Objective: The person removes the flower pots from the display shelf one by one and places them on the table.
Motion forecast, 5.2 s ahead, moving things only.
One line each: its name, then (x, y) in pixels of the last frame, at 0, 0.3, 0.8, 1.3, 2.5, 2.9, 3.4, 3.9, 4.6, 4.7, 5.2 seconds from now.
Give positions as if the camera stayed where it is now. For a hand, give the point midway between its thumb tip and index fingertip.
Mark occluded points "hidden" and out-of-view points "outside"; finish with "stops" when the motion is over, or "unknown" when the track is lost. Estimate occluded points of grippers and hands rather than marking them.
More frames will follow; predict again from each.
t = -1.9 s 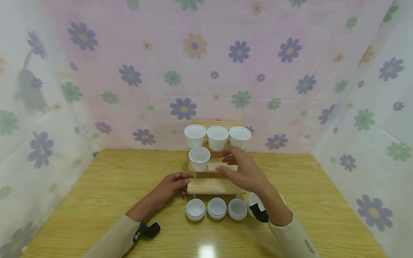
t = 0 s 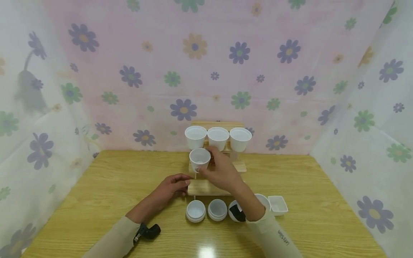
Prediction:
small round white pot: (199, 159) (199, 159) (199, 160) (200, 161) (208, 168) (215, 169) (225, 173) (234, 176) (246, 179) (247, 179) (256, 180)
right hand: (196, 160) (195, 160) (195, 159) (197, 161) (204, 169) (210, 170) (220, 174) (229, 176) (240, 177) (241, 178) (250, 179)

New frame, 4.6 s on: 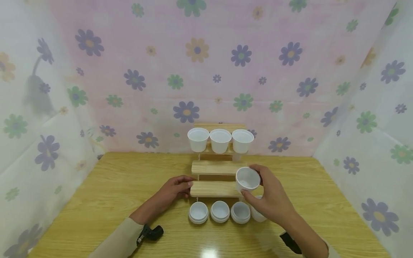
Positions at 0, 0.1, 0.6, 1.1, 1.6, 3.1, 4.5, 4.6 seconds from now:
small round white pot: (248, 180) (250, 180) (259, 181) (265, 183) (274, 184) (293, 188) (298, 200) (298, 200)
right hand: (242, 179) (244, 180) (252, 181) (259, 182) (268, 182) (287, 187) (294, 199) (293, 200)

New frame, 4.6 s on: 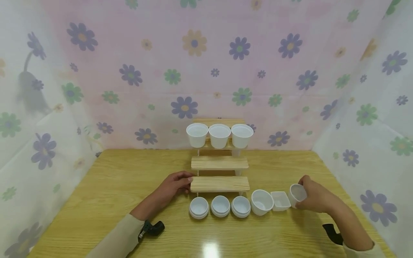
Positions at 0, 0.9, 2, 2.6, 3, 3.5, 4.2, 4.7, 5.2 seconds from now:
right hand: (293, 195) (289, 192) (274, 164) (269, 154) (265, 151) (258, 145) (253, 141) (248, 136) (243, 134)

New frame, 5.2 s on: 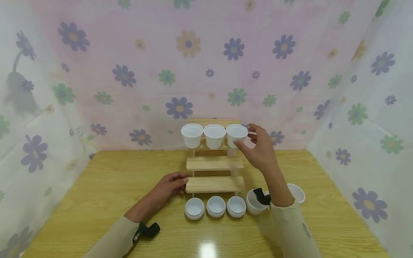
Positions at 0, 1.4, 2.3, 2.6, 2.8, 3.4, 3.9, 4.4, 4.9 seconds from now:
round white plastic pot: (237, 135) (237, 135) (239, 135) (240, 135) (240, 135) (237, 140) (232, 146) (226, 155) (220, 162)
right hand: (238, 134) (234, 132) (237, 132) (238, 133) (237, 134) (234, 138) (229, 145) (222, 154) (215, 162)

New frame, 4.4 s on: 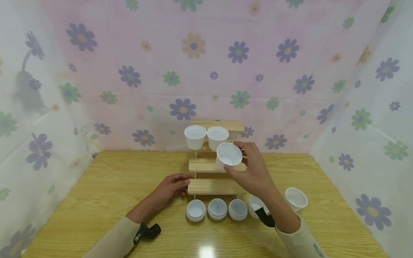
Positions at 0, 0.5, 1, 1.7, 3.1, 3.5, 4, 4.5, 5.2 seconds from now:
round white plastic pot: (229, 156) (222, 163) (217, 172) (209, 185) (192, 216) (191, 220) (190, 227) (191, 231) (190, 232)
right hand: (225, 155) (218, 163) (212, 173) (203, 185) (185, 217) (185, 223) (183, 228) (184, 234) (183, 235)

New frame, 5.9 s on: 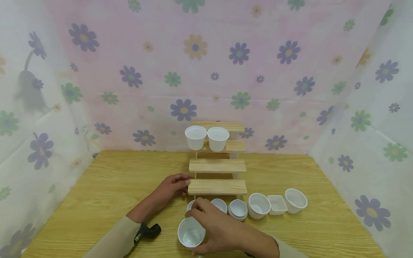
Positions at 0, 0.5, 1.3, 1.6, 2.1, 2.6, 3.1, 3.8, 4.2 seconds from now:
right hand: (184, 235) (186, 221) (199, 188) (203, 177) (207, 163) (210, 152) (213, 141) (214, 134) (215, 134)

